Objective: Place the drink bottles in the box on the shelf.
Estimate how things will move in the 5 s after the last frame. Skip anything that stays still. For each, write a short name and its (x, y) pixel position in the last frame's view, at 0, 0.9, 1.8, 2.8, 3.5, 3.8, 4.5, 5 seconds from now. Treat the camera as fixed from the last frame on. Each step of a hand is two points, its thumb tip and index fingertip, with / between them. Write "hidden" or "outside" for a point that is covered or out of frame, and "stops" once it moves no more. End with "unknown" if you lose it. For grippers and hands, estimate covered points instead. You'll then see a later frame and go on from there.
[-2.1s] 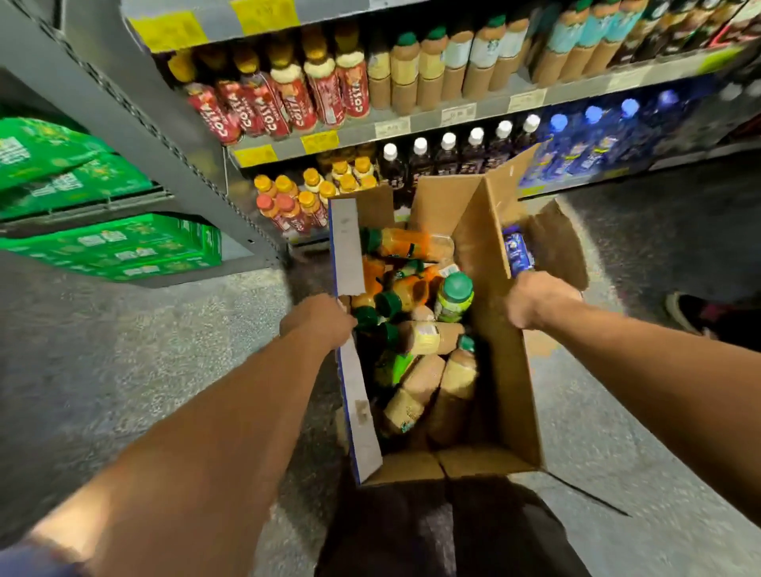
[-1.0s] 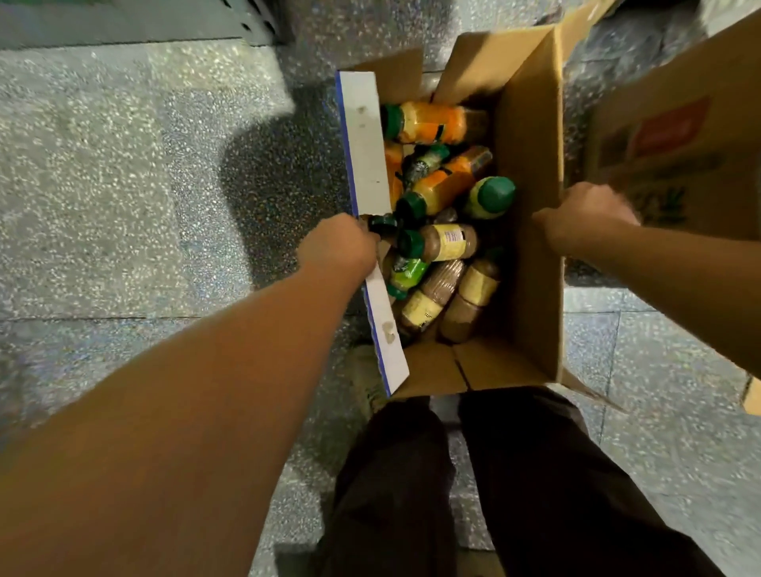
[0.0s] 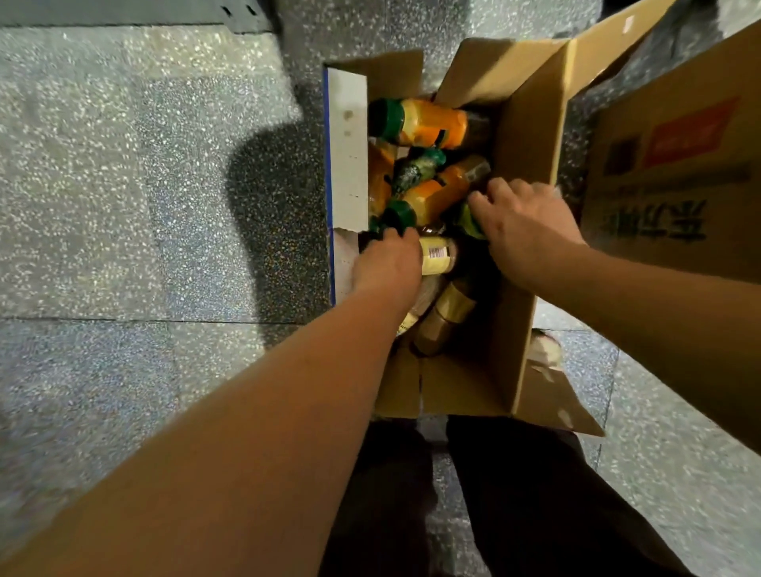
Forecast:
green Starbucks bottle: (473, 221) (552, 130) hidden hidden hidden hidden hidden hidden
beige Starbucks latte bottle: (430, 255) (459, 122) hidden hidden hidden hidden hidden hidden
left hand: (402, 261)/(404, 233) (421, 178)/(456, 91) unknown
right hand: (490, 229)/(473, 187) (732, 106)/outside unknown

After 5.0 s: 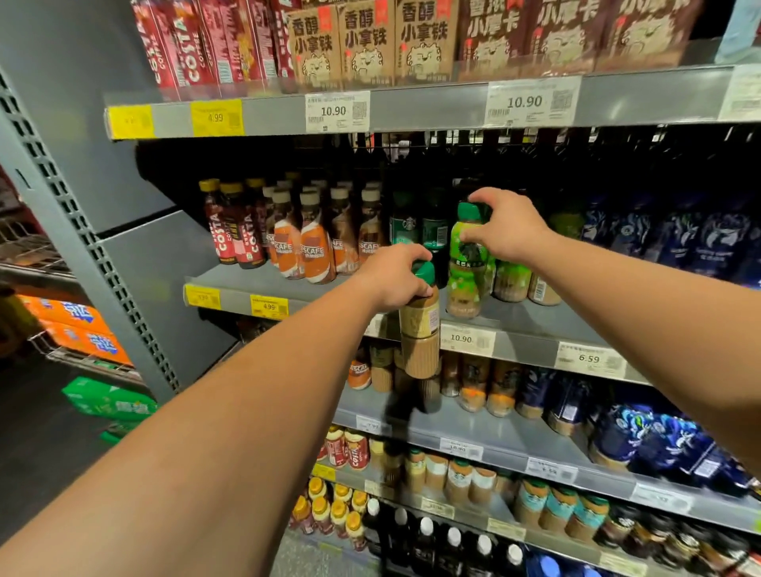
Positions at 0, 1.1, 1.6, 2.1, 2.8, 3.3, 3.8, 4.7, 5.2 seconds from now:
beige Starbucks latte bottle: (420, 324) (450, 424) (415, 413) (393, 375) (384, 370) stops
left hand: (430, 287)/(428, 250) (458, 417)/(455, 385) (392, 384)/(399, 390) (363, 369)/(386, 372) (362, 374)/(382, 381) (358, 418)/(352, 417) (303, 569)/(297, 566) outside outside
right hand: (459, 233)/(469, 193) (437, 460)/(449, 424) (396, 444)/(412, 417) (379, 393)/(390, 368) (374, 404)/(383, 382) (394, 422)/(395, 414) outside/(340, 571) outside outside

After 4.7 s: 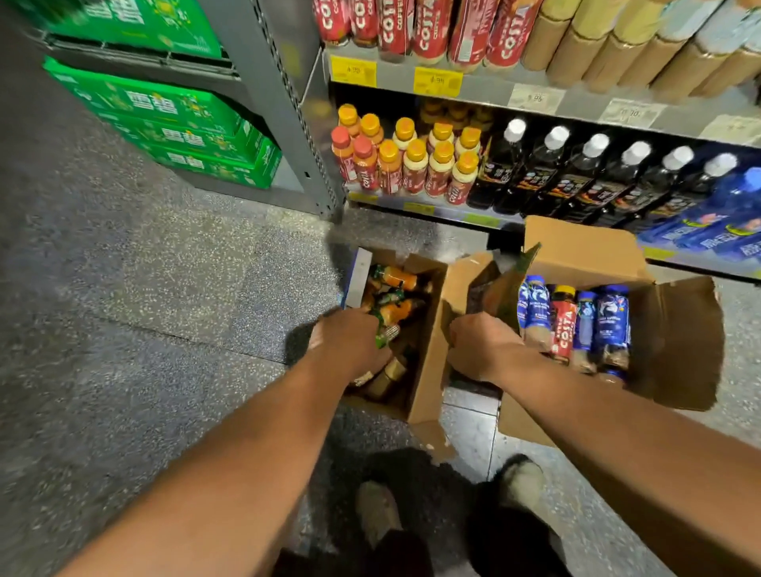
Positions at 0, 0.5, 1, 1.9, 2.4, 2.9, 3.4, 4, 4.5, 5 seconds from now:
orange Starbucks bottle: (396, 278) (396, 278) (396, 276) (399, 284) (427, 266) (445, 256) (705, 190) outside outside outside
orange Starbucks bottle: (398, 310) (398, 310) (394, 315) (404, 321) (392, 305) (387, 267) (587, 215) outside outside outside
left hand: (379, 341)/(367, 331) (383, 310)/(382, 307) (388, 323)/(380, 301) (409, 321)/(396, 305) (382, 245)/(390, 263) (405, 253)/(394, 224) outside/(750, 130) unknown
right hand: (454, 341)/(453, 338) (424, 312)/(423, 312) (403, 294)/(411, 281) (400, 301)/(408, 296) (414, 285)/(413, 283) (405, 292)/(404, 263) (715, 240)/(703, 194) outside outside outside

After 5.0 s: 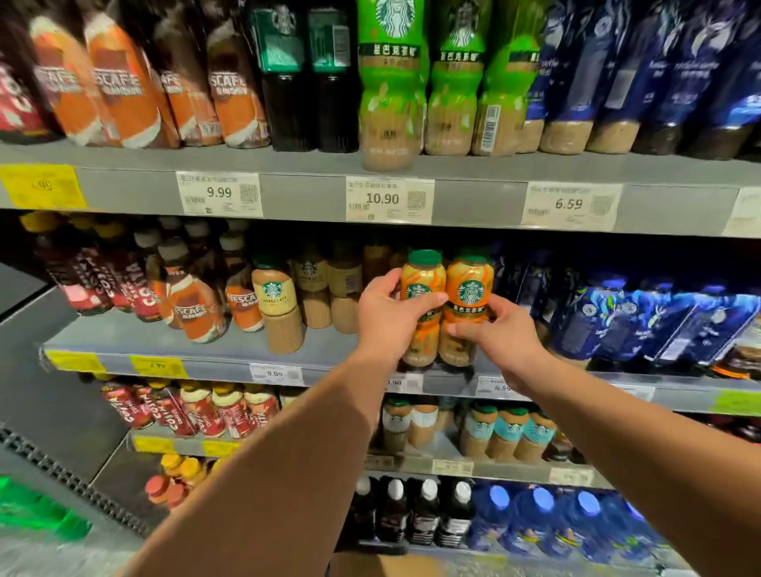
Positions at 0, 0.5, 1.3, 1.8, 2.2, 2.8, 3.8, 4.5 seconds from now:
orange Starbucks bottle: (466, 307) (462, 312) (478, 318) stops
orange Starbucks bottle: (422, 309) (422, 308) (440, 315) stops
left hand: (447, 295)/(426, 274) (451, 300)/(421, 291) (279, 524)/(278, 516) outside outside outside outside outside
right hand: (444, 330)/(453, 299) (448, 337)/(456, 309) (339, 543)/(357, 516) outside outside outside outside outside

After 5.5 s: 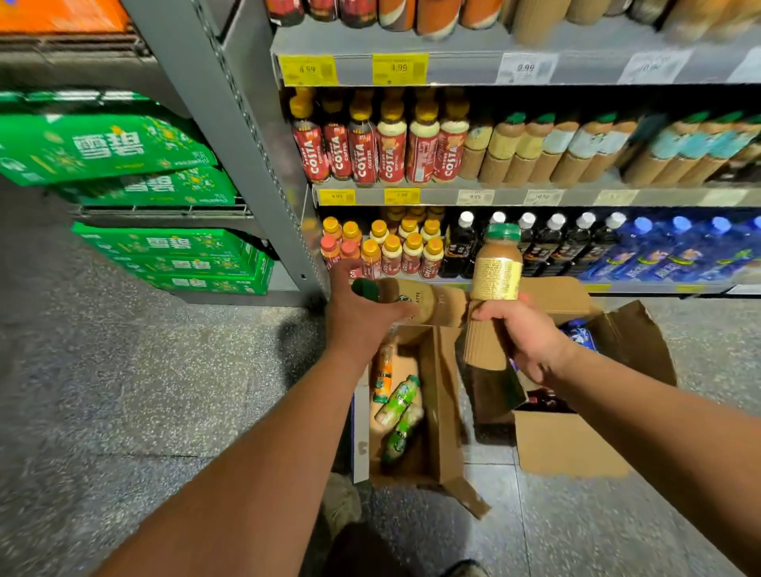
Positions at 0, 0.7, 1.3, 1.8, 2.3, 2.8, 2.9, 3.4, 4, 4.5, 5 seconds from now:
beige Starbucks latte bottle: (410, 301) (405, 246) (397, 190) (483, 39) outside outside outside outside outside stops
beige Starbucks latte bottle: (493, 297) (447, 230) (446, 168) (551, 35) outside outside outside outside outside stops
left hand: (419, 305)/(368, 262) (410, 175)/(407, 177) (428, 161)/(410, 140) (532, 6)/outside outside outside outside outside (515, 166)/(496, 166) (403, 323)/(398, 315) (404, 354)/(403, 343)
right hand: (470, 314)/(475, 288) (422, 253)/(439, 225) (412, 187)/(440, 157) (501, 64)/(539, 29) outside outside outside outside (548, 163)/(547, 162) (439, 333)/(455, 337) (448, 356)/(451, 361)

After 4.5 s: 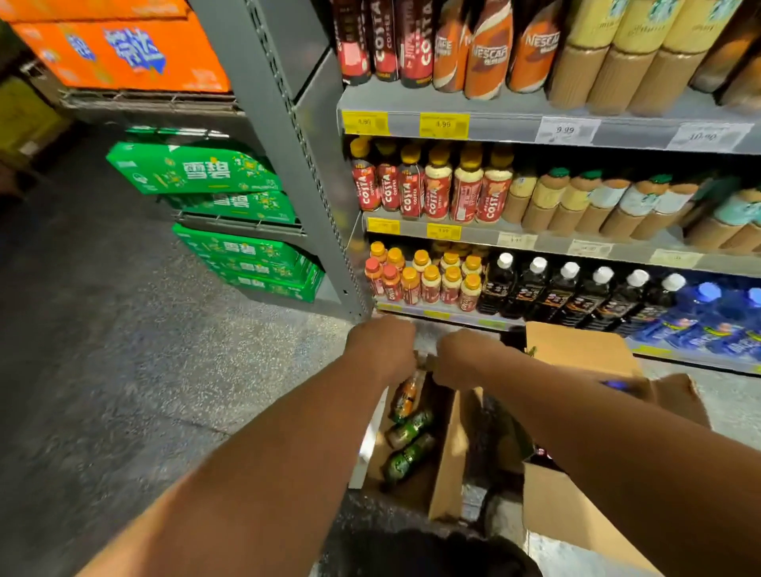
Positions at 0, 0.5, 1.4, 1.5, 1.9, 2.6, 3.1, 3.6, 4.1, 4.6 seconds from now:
green Starbucks bottle: (409, 428) (409, 428) (409, 428) (409, 428) (414, 421) (394, 389) (382, 387) (404, 374) (441, 321) (579, 139)
green Starbucks bottle: (409, 457) (409, 457) (409, 457) (409, 457) (411, 453) (411, 424) (402, 382) (439, 379) (499, 339) (674, 233)
left hand: (404, 351)/(404, 344) (414, 380)/(416, 370) (399, 442)/(398, 431) (401, 443)/(398, 429) (406, 443)/(394, 430) (401, 410)/(391, 413) (389, 408)/(388, 407) (407, 397)/(410, 396) (447, 376)/(447, 330) outside/(545, 171)
right hand: (439, 367)/(453, 373) (457, 391)/(461, 396) (413, 460)/(419, 467) (410, 460)/(420, 468) (401, 451)/(411, 455) (407, 449)/(404, 426) (389, 396)/(404, 401) (415, 402)/(429, 378) (477, 358)/(488, 336) (596, 268)/(629, 210)

